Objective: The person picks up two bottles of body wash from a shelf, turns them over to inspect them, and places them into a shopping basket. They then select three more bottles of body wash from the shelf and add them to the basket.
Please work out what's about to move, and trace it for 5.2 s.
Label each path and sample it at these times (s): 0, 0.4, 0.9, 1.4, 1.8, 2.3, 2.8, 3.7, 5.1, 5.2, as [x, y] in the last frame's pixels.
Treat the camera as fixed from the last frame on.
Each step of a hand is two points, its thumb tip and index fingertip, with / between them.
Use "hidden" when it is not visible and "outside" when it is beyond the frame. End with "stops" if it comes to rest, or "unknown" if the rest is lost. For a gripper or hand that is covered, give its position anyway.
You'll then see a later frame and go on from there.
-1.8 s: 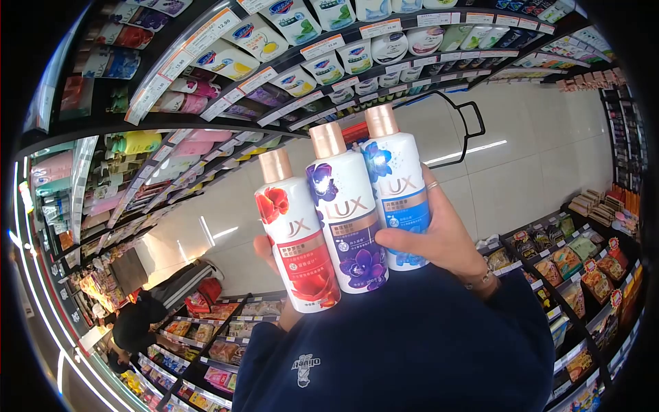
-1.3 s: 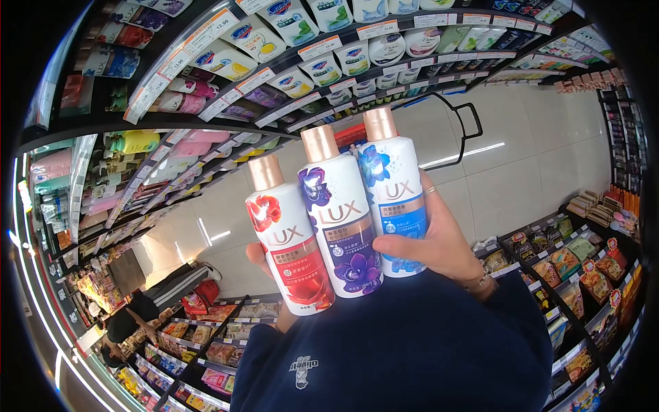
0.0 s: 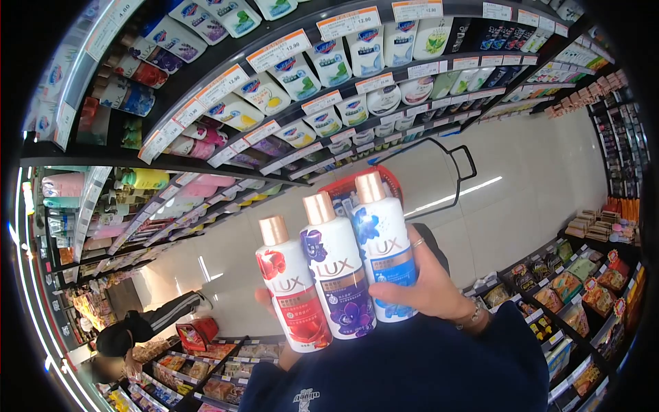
left hand: [247, 293]/[283, 248] [245, 291]/[287, 246] [242, 280]/[290, 235] [244, 279]/[291, 236] [246, 280]/[293, 236] [246, 285]/[288, 243] [243, 284]/[283, 243] [248, 287]/[288, 242] [253, 288]/[297, 241] [253, 284]/[299, 240]
right hand: [375, 292]/[379, 224] [374, 290]/[378, 223] [373, 285]/[379, 218] [373, 283]/[379, 217] [372, 285]/[378, 220] [367, 294]/[375, 227] [366, 292]/[373, 222] [371, 287]/[378, 217] [381, 283]/[389, 221] [383, 280]/[389, 220]

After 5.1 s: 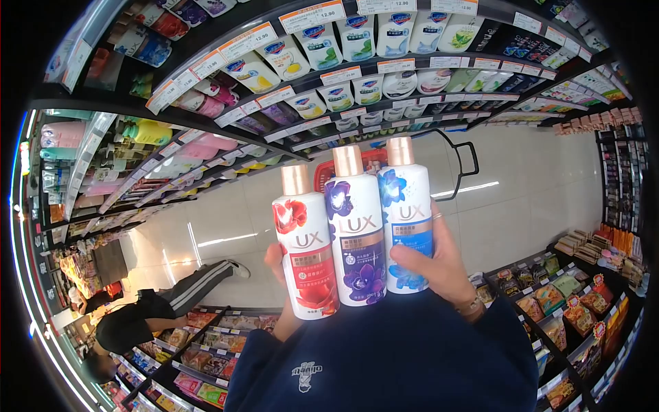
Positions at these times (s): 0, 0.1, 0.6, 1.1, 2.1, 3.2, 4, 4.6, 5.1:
red-flower LUX body wash bottle: [306, 247] [307, 246] [310, 245] [311, 245] [339, 245] [344, 235] [313, 250] [330, 249] [317, 259]
purple-orchid LUX body wash bottle: [356, 232] [357, 231] [358, 231] [357, 235] [364, 218] [410, 222] [395, 221] [375, 226] [348, 245]
blue-flower LUX body wash bottle: [407, 221] [407, 221] [413, 214] [436, 232] [392, 224] [440, 207] [422, 207] [403, 214] [378, 243]
left hand: [257, 247]/[308, 203] [258, 243]/[311, 202] [269, 236]/[325, 197] [265, 234]/[348, 189] [336, 250]/[353, 215] [328, 219]/[344, 202] [290, 230]/[336, 190] [299, 224]/[347, 205] [287, 239]/[322, 217]
right hand: [395, 252]/[404, 193] [397, 249]/[404, 193] [408, 236]/[406, 189] [469, 219]/[405, 187] [362, 247]/[389, 196] [438, 234]/[382, 210] [431, 219]/[379, 206] [400, 229]/[359, 206] [361, 260]/[373, 221]

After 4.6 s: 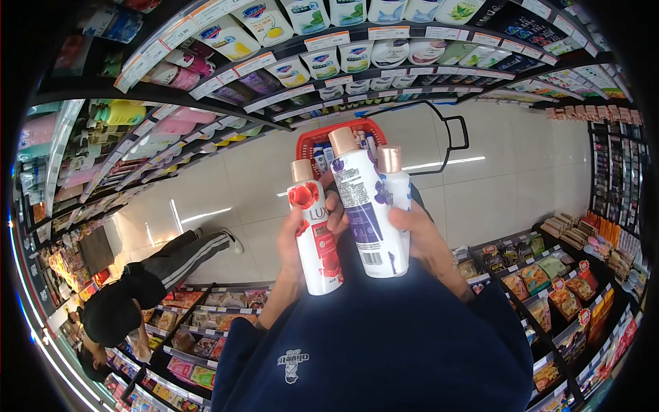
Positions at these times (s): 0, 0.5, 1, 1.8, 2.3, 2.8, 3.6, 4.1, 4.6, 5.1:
red-flower LUX body wash bottle: [314, 231] [300, 240] [297, 223] [329, 173] [333, 161] hidden hidden hidden hidden hidden
purple-orchid LUX body wash bottle: [366, 206] [334, 224] [326, 207] [338, 172] [340, 159] hidden hidden hidden hidden hidden
blue-flower LUX body wash bottle: [397, 194] [368, 224] [360, 196] [347, 168] [347, 159] hidden hidden hidden hidden hidden
light pink LUX body wash bottle: [163, 73] [163, 73] [163, 73] [163, 73] [163, 73] [163, 73] [163, 73] [163, 73] [166, 80] [169, 87]
magenta LUX body wash bottle: [185, 79] [185, 79] [185, 79] [185, 79] [185, 79] [185, 79] [185, 79] [185, 79] [176, 79] [168, 78]
left hand: [279, 203]/[333, 180] [267, 219]/[305, 193] [274, 205]/[314, 181] [334, 164]/[333, 164] [338, 160]/[329, 159] [336, 206]/[335, 206] [291, 171]/[287, 164] [156, 108]/[140, 110] [157, 85]/[147, 81] [158, 85]/[154, 81]
right hand: [395, 212]/[347, 183] [349, 243]/[362, 198] [362, 170]/[350, 172] [338, 164]/[345, 163] [348, 163]/[353, 155] [383, 195]/[385, 194] [347, 142]/[346, 140] [190, 96]/[189, 64] [171, 69]/[177, 54] [174, 96]/[171, 80]

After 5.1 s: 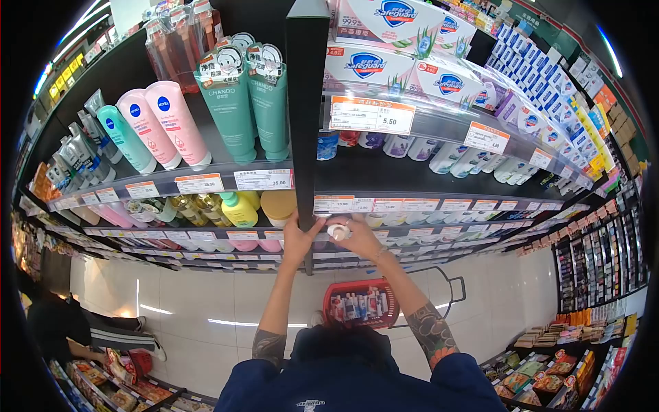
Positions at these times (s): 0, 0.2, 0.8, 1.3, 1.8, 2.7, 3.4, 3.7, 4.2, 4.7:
light pink LUX body wash bottle: [338, 232] [329, 238] [325, 247] [342, 288] [336, 328] [330, 360] [329, 360] [329, 358] [329, 351] [329, 352]
magenta LUX body wash bottle: [327, 217] [326, 217] [329, 225] [354, 312] [379, 334] [360, 359] [360, 363] [361, 358] [363, 352] [361, 351]
left hand: [322, 221]/[312, 213] [317, 226]/[310, 208] [317, 230]/[307, 208] [338, 302]/[332, 276] [344, 328]/[353, 312] [323, 350]/[338, 351] [336, 361]/[343, 350] [337, 357]/[343, 347] [339, 354]/[345, 339] [340, 359]/[345, 340]
right hand: [333, 240]/[332, 223] [328, 246]/[322, 229] [326, 253]/[321, 237] [346, 320]/[348, 299] [384, 309]/[372, 300] [362, 334]/[348, 332] [365, 334]/[348, 336] [366, 328]/[349, 331] [364, 323]/[349, 325] [359, 326]/[345, 325]

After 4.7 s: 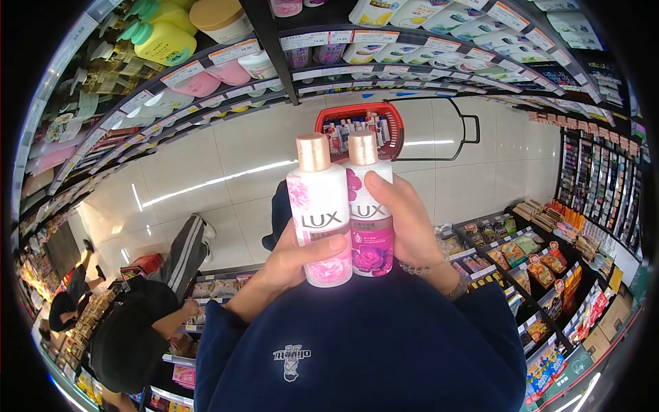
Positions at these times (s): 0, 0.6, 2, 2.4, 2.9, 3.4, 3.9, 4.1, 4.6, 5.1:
light pink LUX body wash bottle: [321, 216] [318, 212] [319, 218] [320, 226] [320, 225] [317, 221] [314, 216] [313, 216] [300, 222] [279, 229]
magenta LUX body wash bottle: [371, 210] [372, 208] [395, 207] [391, 220] [381, 210] [370, 212] [367, 207] [367, 208] [352, 208] [327, 209]
left hand: [340, 242]/[345, 197] [334, 232]/[345, 191] [346, 238]/[354, 176] [340, 243]/[361, 191] [332, 243]/[359, 194] [320, 229]/[341, 194] [320, 231]/[340, 191] [318, 232]/[339, 190] [304, 236]/[326, 192] [283, 240]/[299, 196]
right hand: [371, 174]/[344, 172] [380, 160]/[348, 169] [404, 176]/[367, 160] [393, 194]/[361, 174] [386, 159]/[353, 157] [371, 164]/[352, 155] [370, 169]/[353, 156] [386, 154]/[355, 145] [310, 18]/outside outside

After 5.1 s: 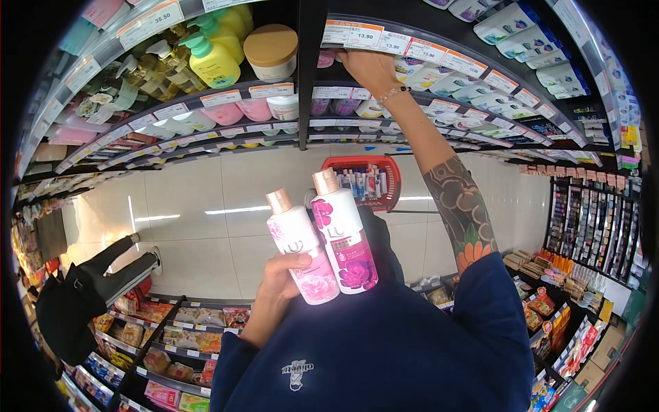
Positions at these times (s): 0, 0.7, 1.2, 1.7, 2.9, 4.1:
light pink LUX body wash bottle: [303, 249] [301, 245] [302, 245] [301, 245] [317, 215] hidden
light pink LUX body wash bottle: [324, 60] [324, 60] [326, 60] [329, 66] [357, 244] [347, 256]
magenta LUX body wash bottle: hidden hidden hidden hidden [403, 244] [382, 257]
left hand: [306, 258]/[321, 224] [305, 252]/[319, 222] [304, 252]/[317, 226] [300, 251]/[316, 227] [307, 204]/[337, 199] unknown
right hand: [333, 50]/[345, 37] [335, 54]/[347, 45] [339, 61]/[345, 40] [332, 78]/[341, 63] [370, 222]/[375, 190] [368, 236]/[383, 203]

